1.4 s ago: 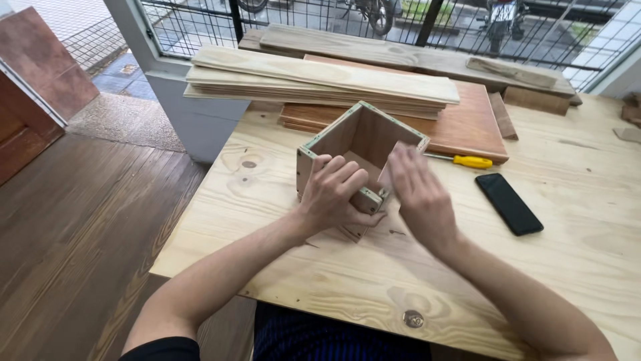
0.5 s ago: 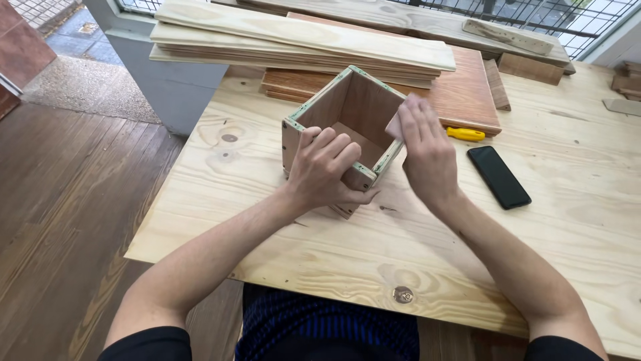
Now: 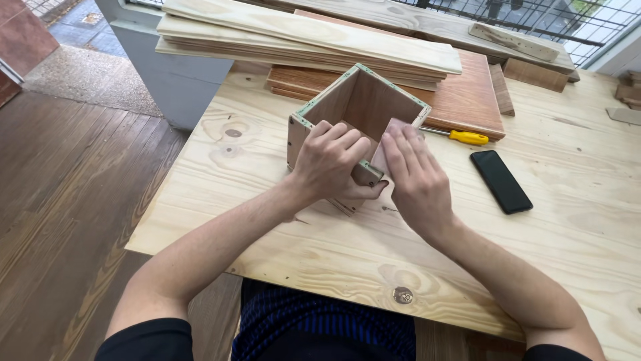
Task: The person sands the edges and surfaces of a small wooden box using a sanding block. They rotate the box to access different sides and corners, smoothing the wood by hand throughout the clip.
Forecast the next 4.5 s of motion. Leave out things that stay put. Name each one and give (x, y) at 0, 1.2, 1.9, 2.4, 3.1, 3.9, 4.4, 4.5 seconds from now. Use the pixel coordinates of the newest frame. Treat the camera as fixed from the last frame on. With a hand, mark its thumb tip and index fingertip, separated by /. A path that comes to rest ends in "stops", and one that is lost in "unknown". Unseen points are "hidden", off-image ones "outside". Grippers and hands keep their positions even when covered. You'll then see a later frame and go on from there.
small open wooden box: (356, 133) (355, 134) (357, 134) (356, 133) (367, 152) (351, 139) stops
pinkish-brown sanding pad: (394, 146) (400, 136) (406, 130) (417, 117) (473, 97) (402, 154) (395, 156) (404, 142)
left hand: (383, 177)/(357, 157) (384, 177)/(356, 157) (385, 178)/(357, 158) (382, 178)/(356, 159) (337, 174)/(325, 153) (362, 181)/(331, 146) (375, 190)/(354, 165) (374, 190)/(354, 166)
right hand: (407, 155)/(387, 129) (411, 144)/(391, 120) (422, 143)/(403, 114) (425, 136)/(409, 106) (487, 113)/(473, 83) (415, 157)/(395, 132) (410, 160)/(389, 132) (416, 154)/(398, 125)

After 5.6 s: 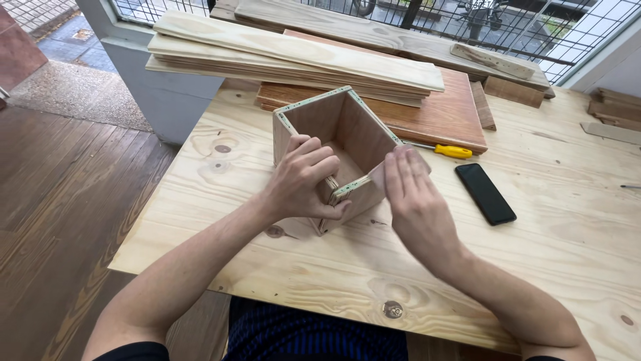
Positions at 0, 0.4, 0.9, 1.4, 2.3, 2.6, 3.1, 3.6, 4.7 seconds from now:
pinkish-brown sanding pad: (398, 167) (387, 175) (402, 154) (377, 173) (364, 188) (373, 185) (379, 175) (373, 183) (392, 156)
left hand: (349, 198)/(325, 179) (351, 198)/(325, 179) (355, 199)/(327, 179) (358, 200)/(329, 179) (355, 196)/(334, 176) (363, 196)/(340, 177) (362, 198)/(337, 179) stops
right hand: (395, 184)/(388, 153) (390, 192)/(376, 160) (400, 178)/(390, 146) (382, 192)/(369, 161) (369, 204)/(348, 179) (374, 202)/(358, 177) (374, 198)/(359, 178) (368, 201)/(359, 182) (394, 176)/(374, 151)

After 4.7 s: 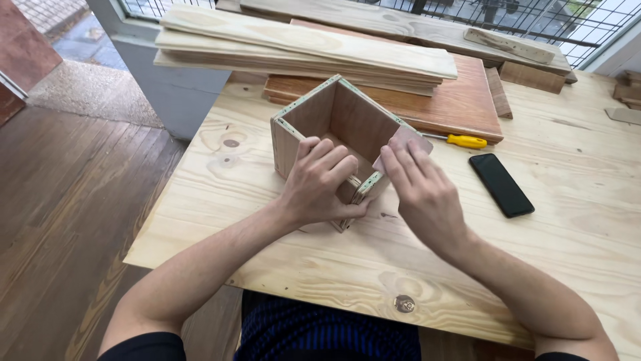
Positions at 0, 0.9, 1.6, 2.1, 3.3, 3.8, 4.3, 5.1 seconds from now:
pinkish-brown sanding pad: (403, 150) (403, 151) (406, 148) (406, 150) (410, 135) (406, 148) (398, 155) (407, 142)
right hand: (405, 170)/(384, 146) (403, 169)/(385, 142) (409, 172)/(389, 146) (414, 170)/(394, 144) (405, 156)/(394, 132) (405, 172)/(392, 143) (398, 172)/(386, 146) (405, 163)/(393, 137)

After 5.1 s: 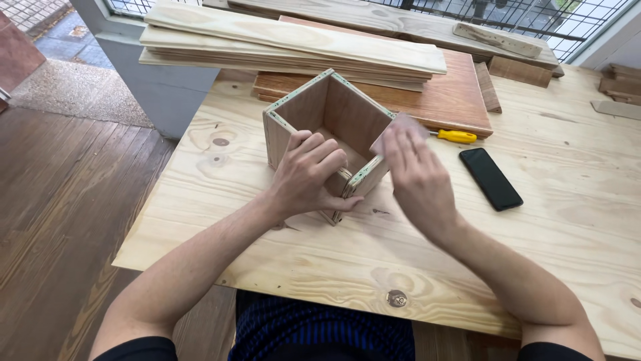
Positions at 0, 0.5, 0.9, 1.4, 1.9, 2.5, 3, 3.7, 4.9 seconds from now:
small open wooden box: (335, 142) (337, 143) (358, 165) (346, 146) (347, 151) (359, 154) (359, 155) (362, 156) (364, 157)
pinkish-brown sanding pad: (399, 135) (416, 126) (423, 130) (382, 162) (402, 130) (417, 141) (417, 154) (429, 168) (433, 129)
left hand: (360, 194)/(339, 169) (363, 202)/(335, 171) (322, 143)/(315, 129) (294, 109)/(290, 123) (308, 124)/(296, 132) (335, 157)/(307, 143) (335, 166)/(309, 147) (337, 175)/(307, 124) (345, 185)/(335, 141)
right hand: (397, 157)/(384, 131) (429, 144)/(406, 120) (428, 157)/(407, 130) (375, 190)/(364, 160) (401, 155)/(383, 130) (418, 161)/(398, 138) (419, 171)/(394, 150) (428, 184)/(407, 161) (436, 150)/(416, 127)

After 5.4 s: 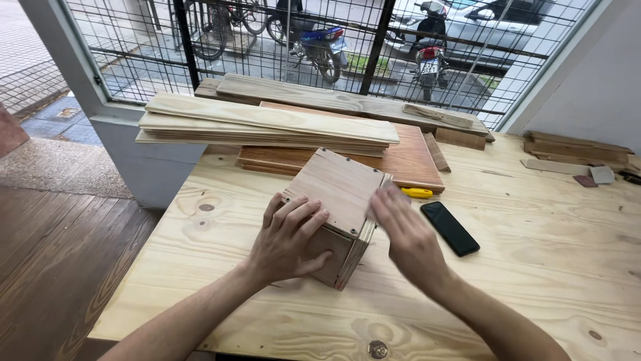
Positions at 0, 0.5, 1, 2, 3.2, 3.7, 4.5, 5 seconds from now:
pinkish-brown sanding pad: (383, 201) (381, 213) (383, 199) (379, 212) (375, 213) (386, 189) (385, 199) (390, 183)
left hand: (331, 251)/(327, 213) (334, 250)/(325, 215) (332, 251)/(329, 214) (331, 250)/(329, 211) (349, 243)/(338, 198) stops
right hand: (399, 221)/(375, 200) (397, 229)/(367, 208) (395, 221)/(369, 201) (384, 229)/(362, 208) (382, 229)/(363, 209) (392, 210)/(373, 189) (388, 217)/(373, 194) (395, 203)/(379, 180)

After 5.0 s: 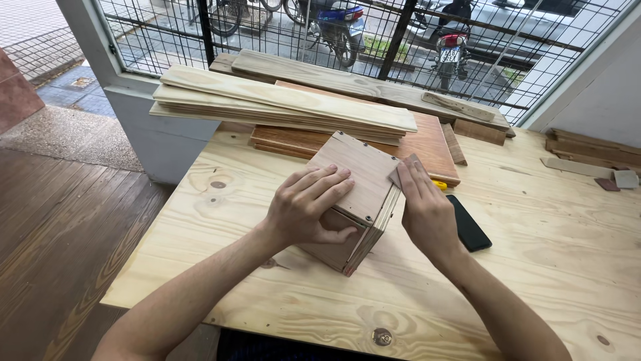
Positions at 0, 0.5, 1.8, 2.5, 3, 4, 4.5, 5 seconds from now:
small open wooden box: (349, 201) (349, 201) (348, 202) (357, 204) (359, 207) (363, 216) stops
pinkish-brown sanding pad: (407, 172) (405, 174) (390, 192) (392, 193) (394, 172) (392, 185) (371, 173) (354, 175)
left hand: (358, 229)/(353, 183) (358, 229)/(353, 184) (349, 222)/(329, 177) (314, 176)/(326, 140) (321, 206)/(325, 186) (360, 243)/(354, 196) (367, 257)/(356, 200) (363, 257)/(356, 204)
right hand: (410, 193)/(396, 168) (410, 199)/(391, 174) (396, 215)/(375, 197) (400, 214)/(385, 191) (414, 191)/(395, 174) (393, 213)/(379, 190) (371, 198)/(355, 174) (366, 201)/(346, 179)

